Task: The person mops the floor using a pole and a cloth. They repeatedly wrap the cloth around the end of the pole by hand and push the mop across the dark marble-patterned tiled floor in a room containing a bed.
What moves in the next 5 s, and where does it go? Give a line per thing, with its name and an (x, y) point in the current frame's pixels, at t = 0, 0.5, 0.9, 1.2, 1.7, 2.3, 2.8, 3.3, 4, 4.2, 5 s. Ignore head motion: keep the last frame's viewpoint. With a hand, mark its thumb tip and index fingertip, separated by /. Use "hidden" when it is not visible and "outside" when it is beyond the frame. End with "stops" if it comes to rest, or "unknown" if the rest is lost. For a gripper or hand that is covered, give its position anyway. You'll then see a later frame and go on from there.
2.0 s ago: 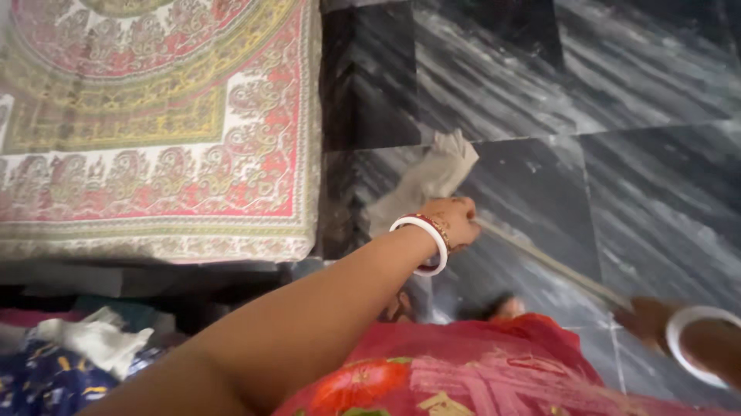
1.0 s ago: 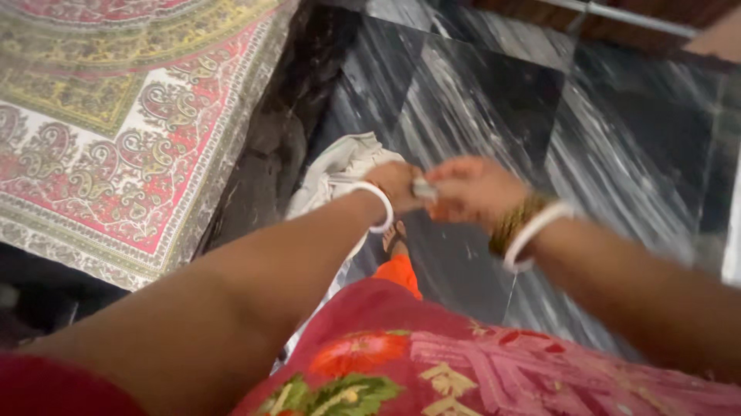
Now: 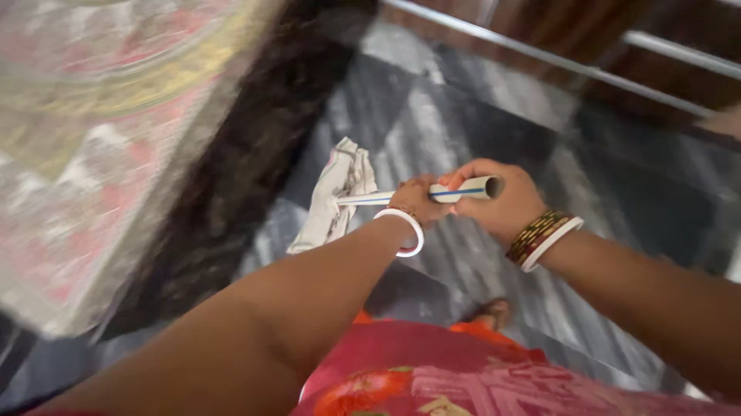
beige mop pole with blue stripe: (431, 193) outside (603, 160) (460, 102) (512, 117) outside outside (519, 204) (511, 245) (623, 347) outside
off-white mop cloth: (336, 196) (574, 171) (484, 129) (384, 84) (420, 99) outside (715, 285) (437, 169) (417, 201) (531, 259) outside
left hand: (457, 208)/(443, 185) (729, 221)/(738, 188) (586, 171)/(610, 160) (472, 125)/(469, 107) (519, 134)/(503, 120) outside outside (514, 217)/(512, 207) (516, 254)/(513, 233) (612, 350)/(616, 328) outside
right hand: (460, 206)/(457, 188) outside (630, 159)/(632, 155) (474, 95)/(475, 87) (544, 114)/(545, 103) outside outside (538, 214)/(535, 205) (537, 275)/(540, 260) (663, 401)/(673, 385) outside

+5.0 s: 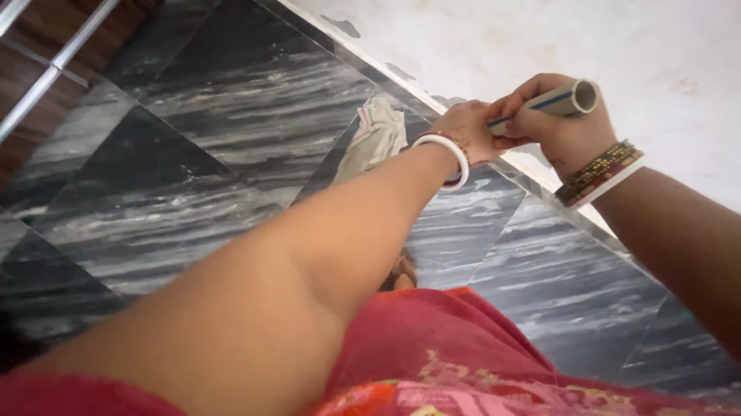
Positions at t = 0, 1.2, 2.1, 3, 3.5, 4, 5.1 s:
beige mop pole with blue stripe: (493, 122) (74, 400) (464, 227) (568, 304) (274, 349) outside outside
off-white mop cloth: (373, 141) outside (351, 230) (458, 288) (193, 393) outside (611, 414)
left hand: (510, 146)/(503, 123) (129, 371)/(116, 362) (479, 225)/(466, 210) (564, 306)/(548, 283) (301, 330)/(290, 315) (204, 399)/(194, 388) outside
right hand: (512, 121)/(509, 113) outside (491, 257)/(489, 244) (608, 331)/(611, 320) (269, 384)/(262, 380) outside outside

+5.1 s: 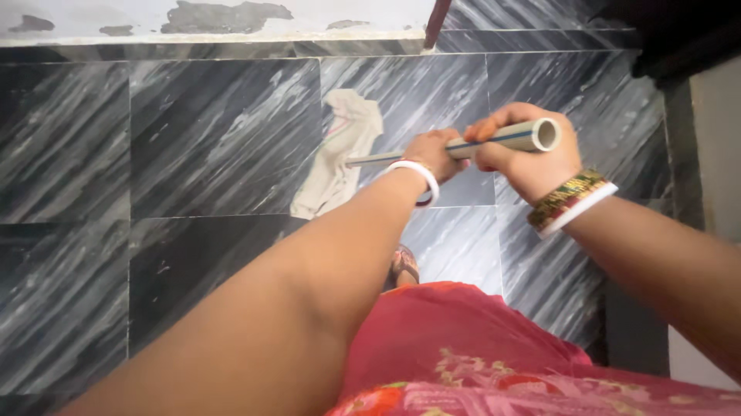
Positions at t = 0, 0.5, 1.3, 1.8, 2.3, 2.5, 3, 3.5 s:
beige mop pole with blue stripe: (454, 149) (373, 182) outside (158, 406) (409, 262) (526, 274) (522, 265) (251, 348)
off-white mop cloth: (338, 154) (279, 202) outside outside (294, 282) (398, 262) (436, 257) (192, 368)
left hand: (466, 158)/(459, 148) (384, 184)/(384, 170) outside (199, 357)/(188, 353) (427, 250)/(408, 239) (532, 270)/(513, 253) (513, 256)/(517, 235) (276, 324)/(274, 309)
right hand: (477, 156)/(478, 142) (387, 189)/(386, 175) outside outside (445, 299)/(443, 287) (580, 312)/(585, 299) (585, 291)/(582, 284) (261, 383)/(253, 380)

